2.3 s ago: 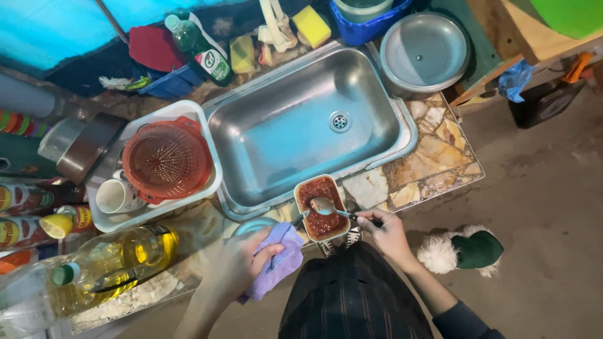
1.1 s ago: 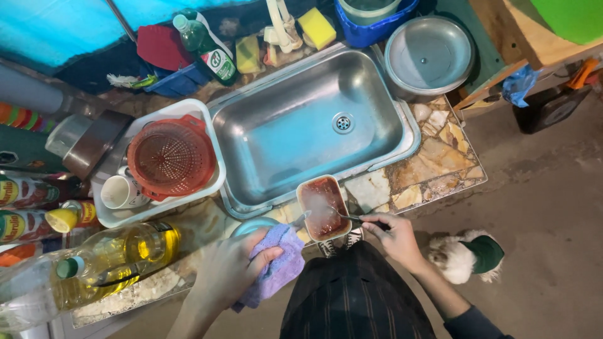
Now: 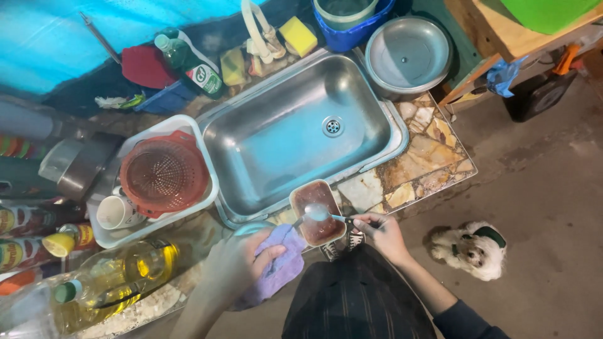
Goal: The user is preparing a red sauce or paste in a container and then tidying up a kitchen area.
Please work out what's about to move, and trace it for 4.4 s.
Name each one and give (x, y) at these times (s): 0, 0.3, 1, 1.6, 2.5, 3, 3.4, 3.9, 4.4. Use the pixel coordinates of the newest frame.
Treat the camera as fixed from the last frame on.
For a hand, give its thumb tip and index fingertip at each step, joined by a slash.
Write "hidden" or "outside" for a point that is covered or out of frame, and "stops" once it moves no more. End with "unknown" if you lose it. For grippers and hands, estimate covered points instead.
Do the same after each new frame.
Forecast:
small rectangular tub of red sauce: (318, 213) (318, 213) (318, 213) (318, 213) (323, 209) (325, 211) (327, 208) (327, 210) (329, 223)
metal spoon with black handle: (341, 218) (341, 215) (343, 213) (336, 228) (319, 197) (345, 203) (329, 194) (338, 218) (338, 236)
metal kettle: (254, 239) (249, 241) (220, 254) (210, 254) stops
purple cloth: (277, 264) (262, 266) (217, 275) (205, 265) (199, 270) stops
left hand: (281, 250)/(276, 232) (265, 256)/(259, 234) (208, 261)/(199, 260) (189, 253)/(181, 254) (318, 234)/(296, 205) (322, 237)/(305, 212) (327, 237)/(314, 236) (336, 241)/(326, 241) (337, 250)/(332, 240)
right hand: (357, 223)/(352, 220) (359, 219)/(355, 215) (351, 215)/(349, 206) (344, 229)/(341, 223) (338, 207)/(324, 199) (353, 203)/(353, 202) (335, 195)/(330, 191) (349, 216)/(345, 214) (345, 230)/(341, 227)

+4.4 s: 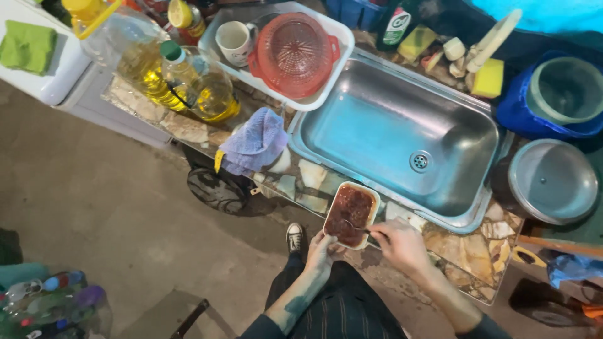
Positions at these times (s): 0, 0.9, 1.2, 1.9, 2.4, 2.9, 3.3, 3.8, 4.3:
small rectangular tub of red sauce: (351, 215) (178, 255) (100, 265) outside outside outside outside outside outside
metal spoon with black handle: (364, 230) (170, 238) (103, 257) outside outside outside outside outside outside
left hand: (335, 237)/(336, 227) (165, 285)/(175, 263) (90, 293)/(107, 274) outside outside outside outside outside outside
right hand: (374, 232)/(372, 227) (186, 244)/(179, 237) (108, 254)/(112, 247) outside outside outside outside outside outside

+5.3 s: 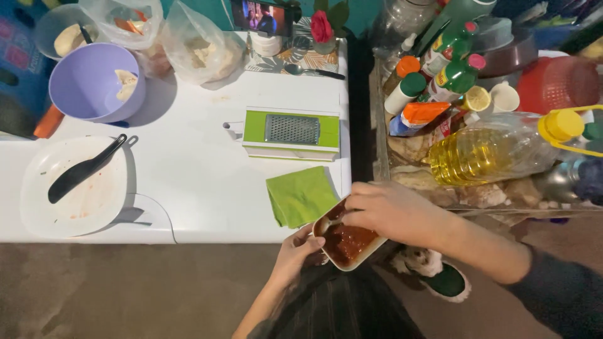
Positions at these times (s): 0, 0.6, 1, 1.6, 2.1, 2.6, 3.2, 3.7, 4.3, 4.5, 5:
small rectangular tub of red sauce: (349, 237) (357, 217) (368, 215) (365, 204) (360, 206) (357, 206) (361, 209) (366, 210) stops
metal spoon with black handle: (336, 221) (390, 195) (396, 221) (391, 202) (373, 222) (383, 220) (392, 229) (396, 209) (407, 201) (388, 222) (379, 236)
left hand: (321, 239)/(324, 226) (327, 232)/(327, 219) (340, 229)/(338, 219) (338, 225)/(332, 212) (332, 227)/(328, 212) (329, 224)/(330, 213) (332, 228)/(332, 213) (335, 228)/(335, 214) stops
right hand: (365, 227)/(349, 222) (408, 204)/(403, 197) (398, 222)/(396, 218) (412, 210)/(417, 220) (390, 224)/(400, 226) (392, 233)/(396, 220) (395, 233)/(403, 226) (404, 214)/(411, 208) (415, 217)/(421, 211) (396, 232)/(403, 227) (392, 240)/(398, 235)

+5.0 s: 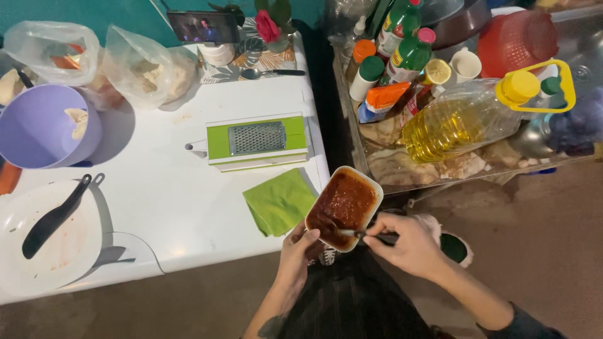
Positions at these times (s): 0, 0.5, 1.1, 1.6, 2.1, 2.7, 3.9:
small rectangular tub of red sauce: (344, 209) (352, 193) (383, 160) (389, 147) stops
metal spoon with black handle: (357, 234) (371, 206) (398, 176) (405, 160) (410, 163) stops
left hand: (315, 230)/(317, 218) (333, 222)/(327, 210) (376, 188)/(368, 181) (385, 172)/(381, 175) (323, 199)/(316, 180) (299, 225)/(286, 201) (281, 204)/(281, 202)
right hand: (371, 235)/(377, 228) (390, 225)/(390, 212) (411, 183)/(406, 175) (419, 167)/(415, 161) (432, 187)/(424, 186) (366, 258)/(368, 252) (595, 134)/outside

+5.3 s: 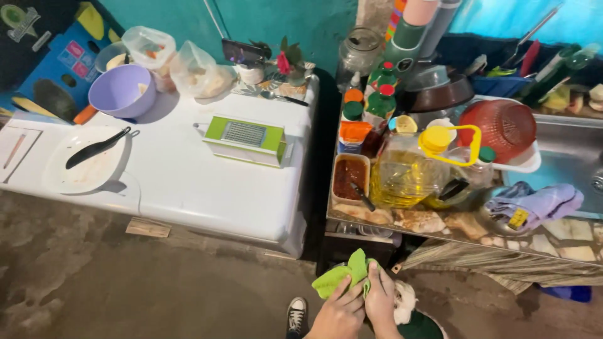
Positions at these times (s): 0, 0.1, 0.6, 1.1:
green cloth: (345, 276) (339, 277) (259, 290) (230, 259)
left hand: (358, 320)/(360, 306) (355, 323)/(352, 309) (255, 301)/(244, 266) (178, 300)/(164, 267)
right hand: (373, 262)/(361, 267) (367, 263)/(355, 269) (246, 278)/(246, 277) (217, 235)/(228, 224)

